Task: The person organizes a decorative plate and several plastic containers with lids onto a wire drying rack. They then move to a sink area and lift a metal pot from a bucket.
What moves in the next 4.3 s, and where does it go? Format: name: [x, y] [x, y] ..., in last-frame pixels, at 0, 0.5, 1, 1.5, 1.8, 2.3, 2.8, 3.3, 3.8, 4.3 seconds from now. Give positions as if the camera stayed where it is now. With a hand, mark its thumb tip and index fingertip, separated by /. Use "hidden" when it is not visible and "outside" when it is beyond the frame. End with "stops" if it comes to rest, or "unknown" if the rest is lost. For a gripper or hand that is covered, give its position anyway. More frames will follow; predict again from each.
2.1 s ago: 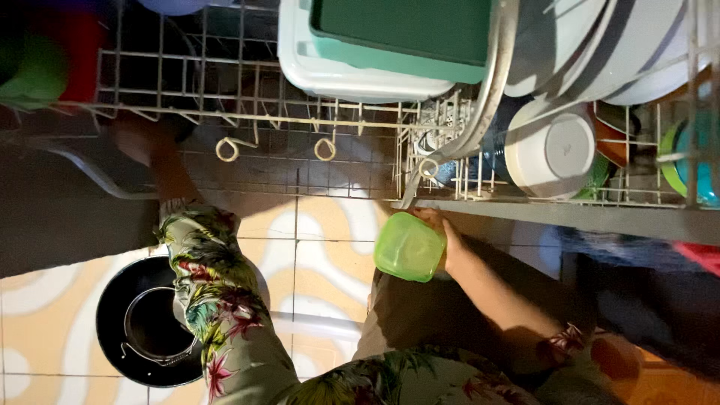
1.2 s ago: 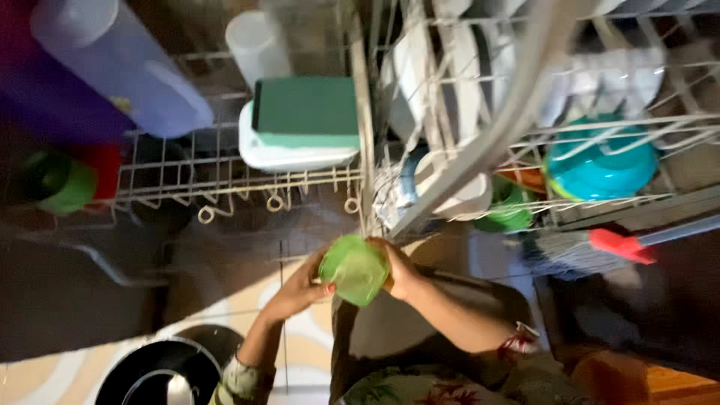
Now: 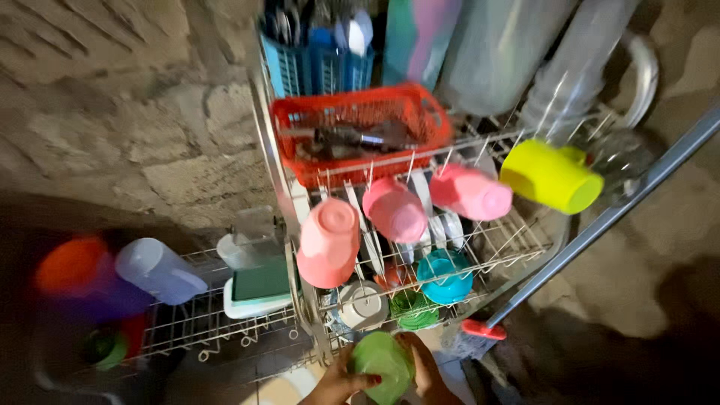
translucent green plastic container: [382, 366] [400, 379] outside [284, 351] [230, 322] [185, 303] [160, 314] [132, 328] [120, 352] [153, 341]
left hand: [376, 384]/[373, 345] [398, 401]/[383, 359] outside/[379, 385] [252, 359]/[266, 325] [195, 328]/[215, 300] [143, 305]/[167, 285] [116, 309]/[134, 299] [91, 330]/[101, 319] [102, 341]/[96, 344] [136, 325]/[114, 333]
right hand: [405, 342]/[393, 339] [437, 352]/[419, 345] [453, 396]/[431, 372] [331, 370]/[325, 344] [255, 342]/[263, 307] [193, 312]/[210, 289] [172, 312]/[190, 294] [134, 330]/[155, 315] [118, 348]/[139, 334] [141, 345]/[158, 331]

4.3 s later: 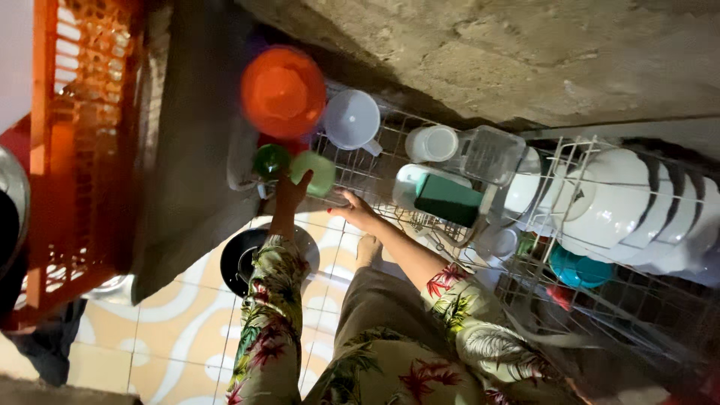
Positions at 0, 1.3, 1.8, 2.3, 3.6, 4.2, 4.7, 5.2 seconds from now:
translucent green plastic container: [312, 173] hidden hidden [410, 302] stops
left hand: [314, 169]/[285, 157] outside outside outside outside outside outside outside
right hand: [330, 213]/[335, 191] outside outside outside outside outside outside outside

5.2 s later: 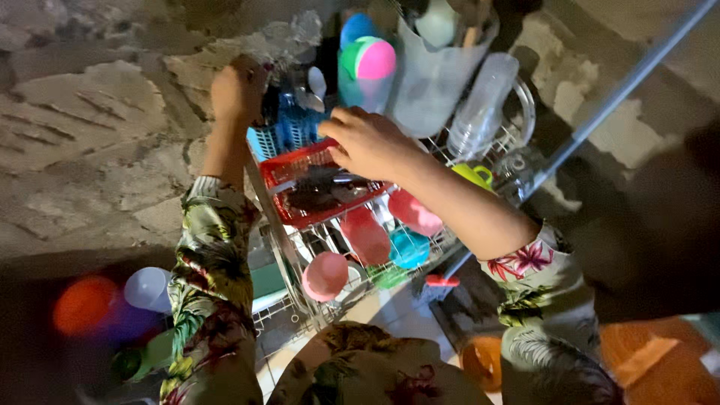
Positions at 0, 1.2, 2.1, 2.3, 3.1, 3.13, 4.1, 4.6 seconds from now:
metal spoon: hidden hidden hidden [350, 161] [331, 139] [332, 139] [327, 122] [328, 126]
left hand: [265, 68]/[257, 71] [293, 106]/[290, 89] [331, 132]/[337, 125] [336, 145]/[341, 124] [335, 117]/[342, 116] [336, 117]/[343, 116] [332, 115]/[334, 109] [324, 112]/[324, 109]
right hand: [333, 152]/[330, 135] [363, 162]/[359, 158] [354, 115]/[363, 111] [361, 106]/[371, 105] [347, 122]/[352, 107] [348, 125]/[356, 111] [349, 183]/[338, 150] [299, 272]/[297, 204]

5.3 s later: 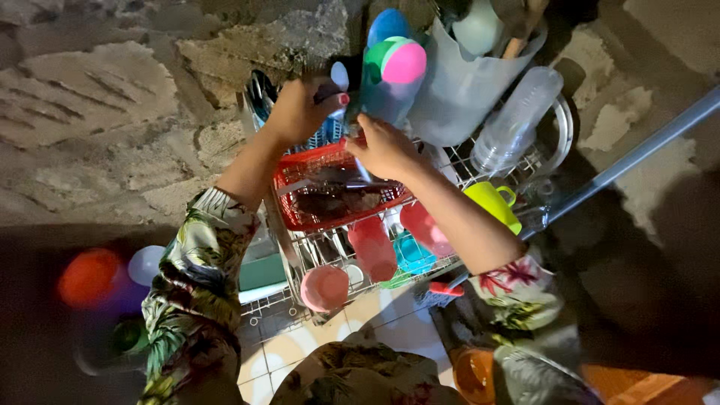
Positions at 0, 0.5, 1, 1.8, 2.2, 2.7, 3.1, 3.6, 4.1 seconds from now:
metal spoon: [344, 129] [344, 116] [347, 120] hidden hidden [343, 128] [332, 145] [310, 141] [307, 149]
left hand: [343, 100]/[338, 94] [338, 93]/[335, 91] [342, 118]/[340, 107] [332, 121]/[335, 111] [330, 172]/[323, 159] [329, 139]/[325, 134] [322, 139]/[320, 126] [303, 121]/[303, 106] [308, 122]/[302, 105]
right hand: [348, 144]/[358, 131] [353, 118]/[358, 125] [353, 123]/[367, 131] [364, 185]/[366, 172] [347, 183]/[352, 165] [362, 153]/[370, 148] [345, 161]/[350, 150] [372, 189]/[374, 176] [336, 181]/[338, 164]

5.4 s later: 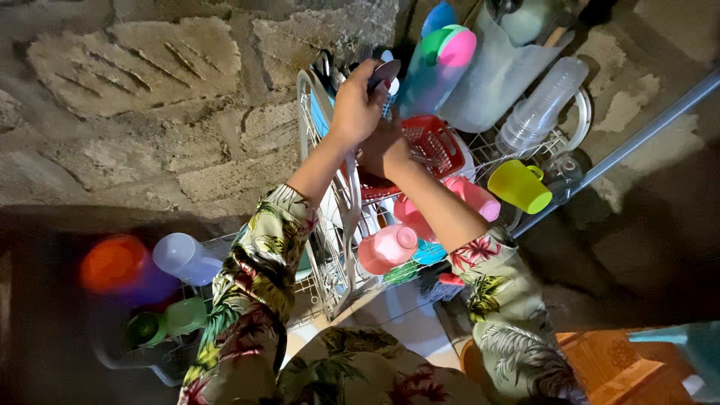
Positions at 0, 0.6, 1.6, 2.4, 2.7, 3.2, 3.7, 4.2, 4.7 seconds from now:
metal spoon: [379, 83] [381, 81] [376, 79] [380, 94] [357, 90] [344, 161] [376, 378] outside outside
left hand: [383, 86]/[383, 68] [384, 87]/[386, 68] [386, 78]/[375, 79] [376, 85]/[368, 65] [355, 95]/[335, 68] [346, 165]/[323, 157] outside outside outside
right hand: [358, 151]/[357, 118] [383, 130]/[400, 122] [409, 133]/[419, 100] [385, 118]/[380, 112] [366, 118]/[357, 115] [372, 166]/[359, 163] [390, 376]/[378, 368] outside outside

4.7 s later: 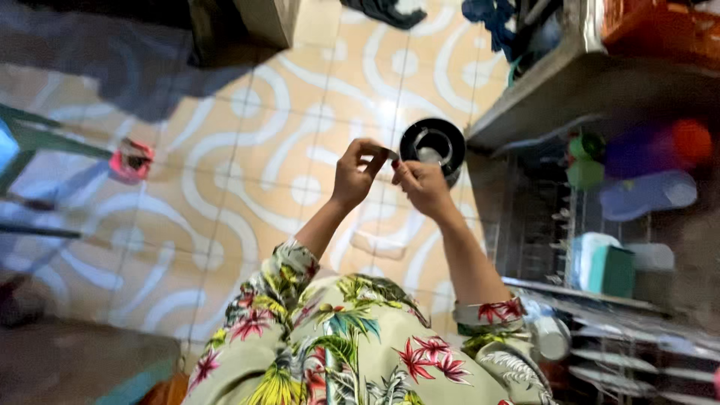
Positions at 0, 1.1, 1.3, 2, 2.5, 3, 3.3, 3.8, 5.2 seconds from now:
metal spoon: [391, 158] outside outside outside outside outside outside outside outside
left hand: [384, 155]/[379, 146] outside outside outside outside outside outside outside outside
right hand: [397, 164]/[395, 176] outside outside outside outside outside outside outside outside

